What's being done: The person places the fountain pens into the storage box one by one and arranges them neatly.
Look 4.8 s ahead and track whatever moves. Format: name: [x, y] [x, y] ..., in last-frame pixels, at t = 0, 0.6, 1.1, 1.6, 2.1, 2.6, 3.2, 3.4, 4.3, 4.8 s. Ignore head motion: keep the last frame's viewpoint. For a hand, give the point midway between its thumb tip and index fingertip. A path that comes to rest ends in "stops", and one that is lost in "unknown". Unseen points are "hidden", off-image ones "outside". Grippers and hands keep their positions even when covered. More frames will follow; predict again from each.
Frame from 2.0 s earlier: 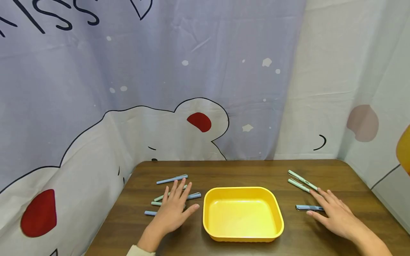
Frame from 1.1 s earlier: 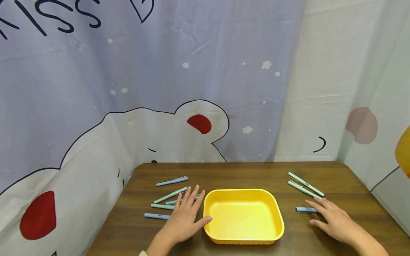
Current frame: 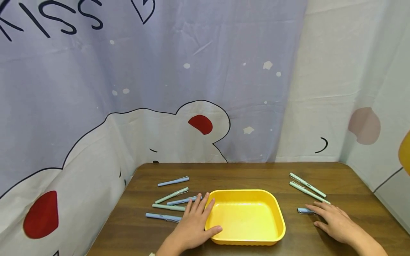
light blue fountain pen: [312, 211] [312, 211] [310, 213] [309, 210] [303, 204] [298, 215] [284, 212] [278, 210] [256, 211] [246, 214]
right hand: [305, 213] [305, 212] [303, 213] [302, 210] [296, 203] [288, 200] [277, 196] [270, 194] [250, 197] [240, 201]

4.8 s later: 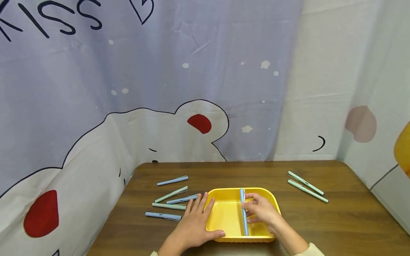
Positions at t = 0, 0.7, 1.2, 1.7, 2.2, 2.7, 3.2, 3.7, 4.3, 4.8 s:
light blue fountain pen: [245, 212] [231, 214] [224, 216] [220, 215] stops
right hand: [239, 199] [227, 203] [219, 207] [216, 208] [216, 208] [222, 207] [232, 203] [248, 192] [268, 180] [279, 178]

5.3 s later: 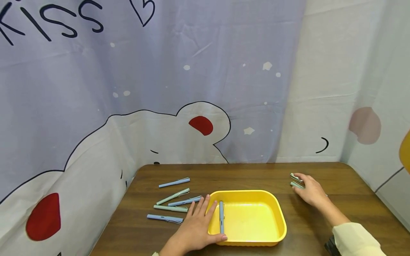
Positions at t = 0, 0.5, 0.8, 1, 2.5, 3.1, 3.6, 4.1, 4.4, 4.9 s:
mint green fountain pen: [309, 192] [309, 192] [309, 193] [309, 193] [286, 200] [273, 206] [262, 209] [253, 212] [249, 214] [243, 216]
right hand: [290, 180] [293, 184] [295, 186] [298, 187] [278, 186] [265, 193] [255, 196] [246, 200] [243, 201] [237, 204]

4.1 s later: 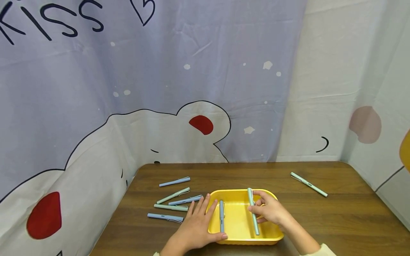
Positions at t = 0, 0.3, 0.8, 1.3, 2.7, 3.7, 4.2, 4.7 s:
mint green fountain pen: [253, 211] [249, 213] [243, 215] [238, 217] [228, 219] stops
right hand: [247, 199] [243, 201] [237, 203] [232, 206] [225, 210] [247, 191] [260, 181] [279, 177]

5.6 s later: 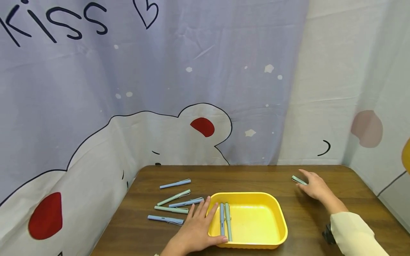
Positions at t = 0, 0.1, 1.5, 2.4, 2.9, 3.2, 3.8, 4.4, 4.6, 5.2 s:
mint green fountain pen: [308, 186] [308, 186] [307, 186] [306, 187] [299, 190] [296, 194] [285, 202] [274, 209] [270, 210] [261, 212]
right hand: [295, 176] [295, 177] [298, 182] [300, 176] [294, 176] [291, 178] [279, 185] [268, 191] [264, 192] [256, 194]

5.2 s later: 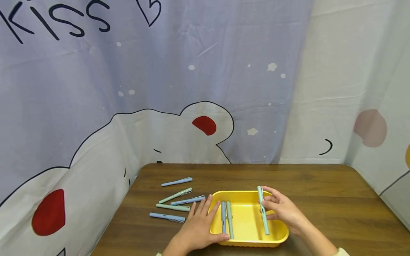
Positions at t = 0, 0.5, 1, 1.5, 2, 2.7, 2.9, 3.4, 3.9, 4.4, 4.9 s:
mint green fountain pen: [263, 210] [257, 212] [252, 214] [247, 216] [242, 218] [237, 220] stops
right hand: [258, 193] [252, 195] [246, 198] [242, 200] [238, 204] [233, 206] [234, 207] [235, 209] [240, 208] [248, 201] [257, 200]

